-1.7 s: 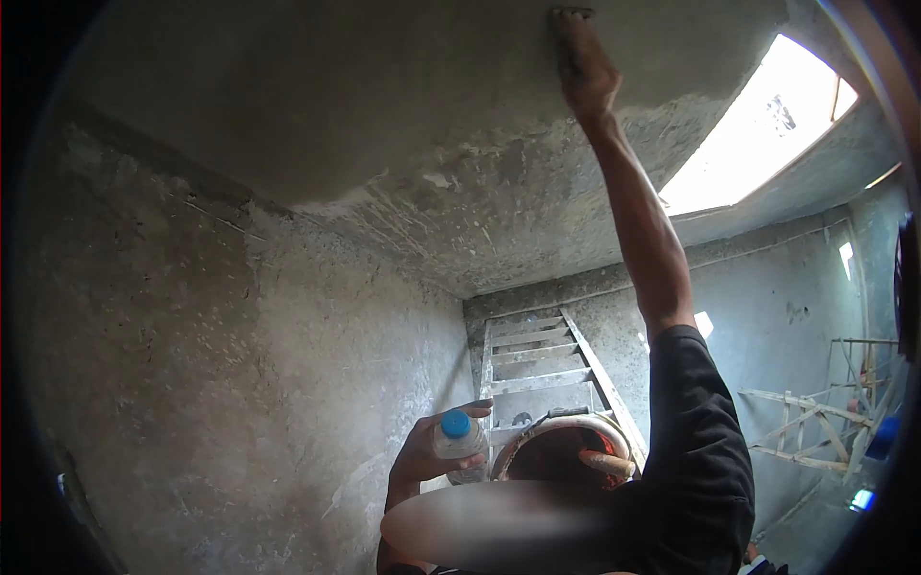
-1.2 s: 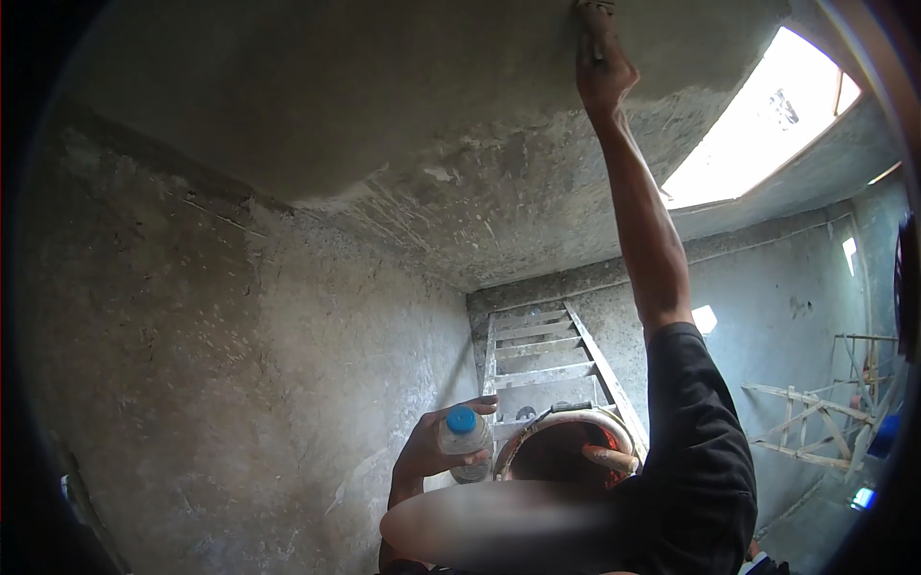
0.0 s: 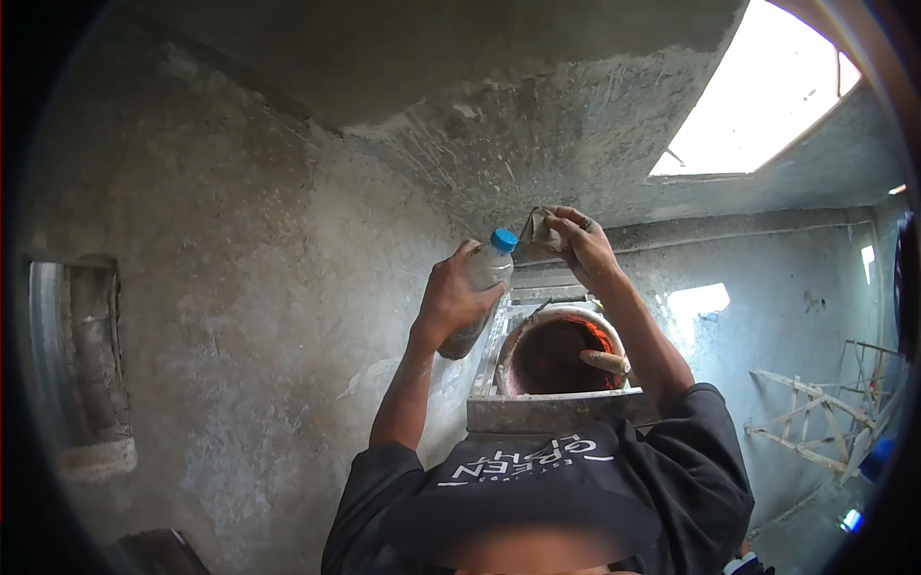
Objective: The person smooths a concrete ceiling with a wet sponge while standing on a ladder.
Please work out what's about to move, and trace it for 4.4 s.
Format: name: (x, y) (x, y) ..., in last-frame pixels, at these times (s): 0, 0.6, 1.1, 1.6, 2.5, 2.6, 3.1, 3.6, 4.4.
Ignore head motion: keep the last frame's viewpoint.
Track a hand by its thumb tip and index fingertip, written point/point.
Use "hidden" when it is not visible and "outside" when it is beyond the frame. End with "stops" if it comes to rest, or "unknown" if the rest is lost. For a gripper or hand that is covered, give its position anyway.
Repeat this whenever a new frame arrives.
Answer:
clear plastic bottle with blue cap: (476, 293) (507, 347) (523, 383) (525, 397) (503, 372) (503, 372) (495, 322) (505, 272) (467, 264)
thin cement-stained sponge: (540, 230) (569, 282) (573, 316) (580, 362) (590, 332) (593, 330) (583, 291) (676, 251) (540, 27)
left hand: (503, 282)/(482, 252) (530, 344)/(524, 290) (545, 391)/(548, 321) (547, 412)/(556, 356) (542, 377)/(526, 327) (544, 377)/(527, 330) (530, 322)/(530, 289) (532, 267)/(519, 235) (483, 258)/(464, 248)
right hand: (553, 218)/(543, 213) (563, 293)/(573, 257) (578, 344)/(592, 314) (587, 342)/(577, 315) (598, 322)/(594, 307) (597, 318)/(594, 304) (587, 279)/(580, 271) (659, 243)/(662, 242) (548, 34)/(540, 19)

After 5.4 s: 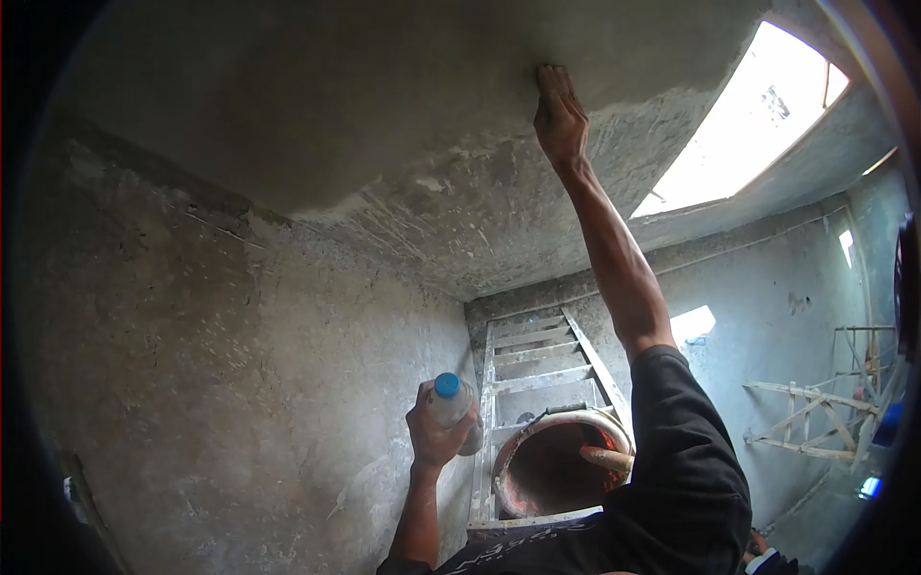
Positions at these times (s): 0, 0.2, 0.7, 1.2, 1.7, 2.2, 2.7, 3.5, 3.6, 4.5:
clear plastic bottle with blue cap: (456, 413) (457, 416) (457, 417) (456, 419) (462, 418) (462, 418) (463, 417) (456, 403) (456, 402) (447, 452)
thin cement-stained sponge: (548, 78) (544, 57) (532, 64) (535, 38) (518, 58) (528, 55) (496, 73) (501, 232) (489, 265) (668, 333)
left hand: (475, 404)/(452, 389) (474, 406)/(452, 392) (475, 409)/(451, 394) (476, 411)/(453, 396) (483, 411)/(459, 394) (482, 409)/(461, 397) (485, 412)/(460, 392) (479, 390)/(446, 369) (478, 382)/(446, 363) (469, 430)/(442, 410)
right hand: (548, 88)/(542, 64) (548, 75)/(539, 53) (539, 84)/(524, 60) (541, 59)/(529, 34) (530, 83)/(513, 55) (530, 80)/(515, 54) (506, 93)/(488, 71) (501, 228)/(492, 217) (491, 259)/(482, 252) (651, 334)/(654, 332)

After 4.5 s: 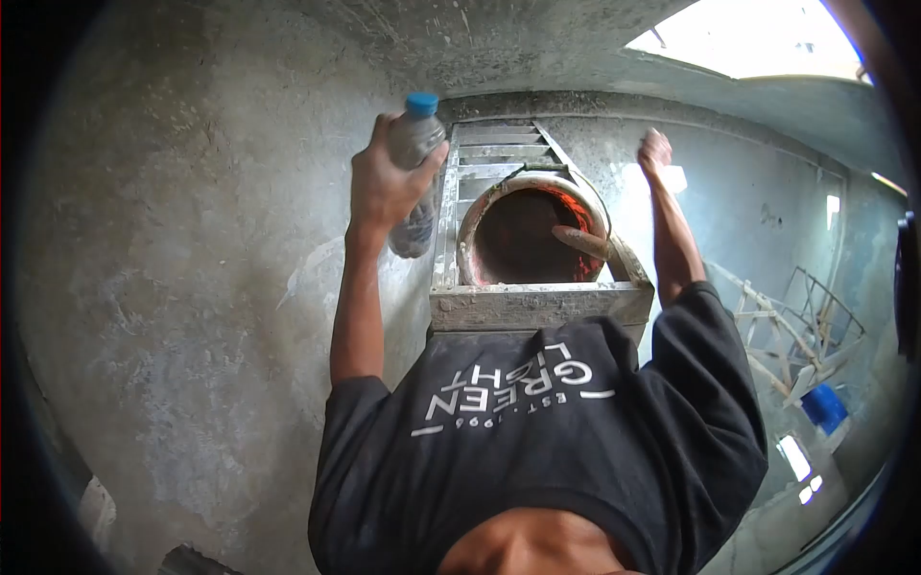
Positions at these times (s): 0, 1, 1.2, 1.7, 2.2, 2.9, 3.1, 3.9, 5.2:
clear plastic bottle with blue cap: (414, 175) (336, 258) (339, 258) (348, 255) (353, 252) (354, 251) (353, 250) (351, 253) (394, 179)
thin cement-stained sponge: (655, 142) hidden hidden hidden hidden hidden hidden hidden (523, 62)
left hand: (445, 145)/(413, 125) (349, 245)/(316, 245) (354, 246)/(321, 245) (363, 243)/(330, 242) (369, 240)/(335, 237) (369, 239)/(335, 236) (370, 238)/(335, 235) (368, 240)/(333, 239) (421, 172)/(380, 148)
right hand: (637, 137)/(640, 137) (535, 263)/(540, 264) (538, 265)/(540, 265) (538, 257)/(541, 259) (542, 264)/(544, 261) (541, 267)/(535, 262) (527, 260)/(520, 254) (525, 255)/(521, 252) (543, 52)/(529, 53)

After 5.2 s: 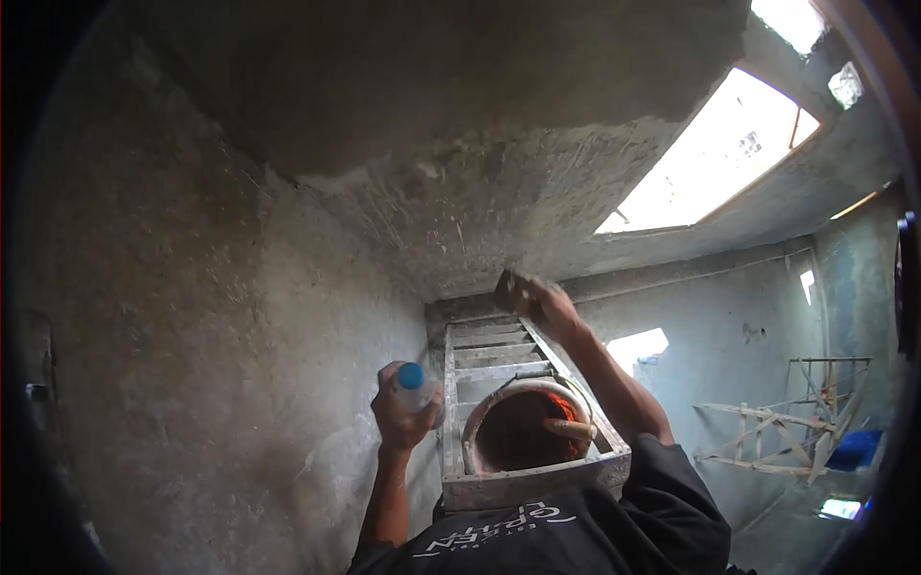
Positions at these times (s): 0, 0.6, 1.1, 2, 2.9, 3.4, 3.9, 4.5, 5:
clear plastic bottle with blue cap: (419, 392) (442, 366) (433, 371) (435, 370) (438, 368) stops
thin cement-stained sponge: (511, 290) (510, 121) (505, 100) (531, 96) (526, 121) (532, 109) (544, 96) (528, 116) (530, 116)
left hand: (439, 387)/(408, 367) (466, 366)/(435, 339) (456, 370)/(425, 347) (458, 369)/(428, 346) (461, 368)/(433, 347) (461, 369)/(433, 349) (463, 371)/(435, 348) stops
right hand: (525, 280)/(515, 281) (515, 120)/(506, 116) (496, 115)/(499, 95) (519, 113)/(528, 94) (515, 135)/(522, 114) (516, 124)/(524, 105) (530, 115)/(541, 95) (516, 131)/(523, 114) (524, 132)/(529, 113)

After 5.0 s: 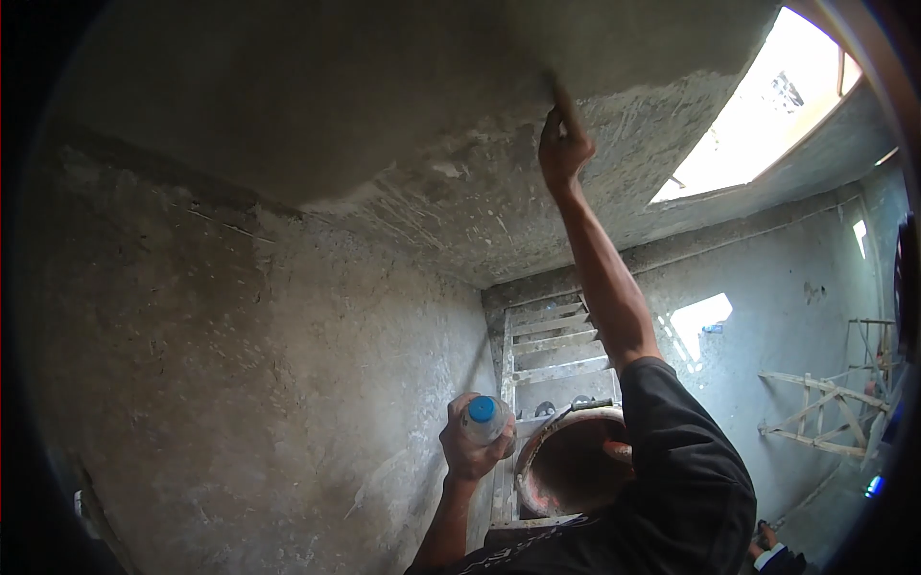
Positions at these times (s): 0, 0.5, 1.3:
thin cement-stained sponge: (555, 88) (555, 90) (530, 99)
right hand: (551, 110)/(553, 85) (544, 117)/(547, 92) (534, 110)/(525, 88)

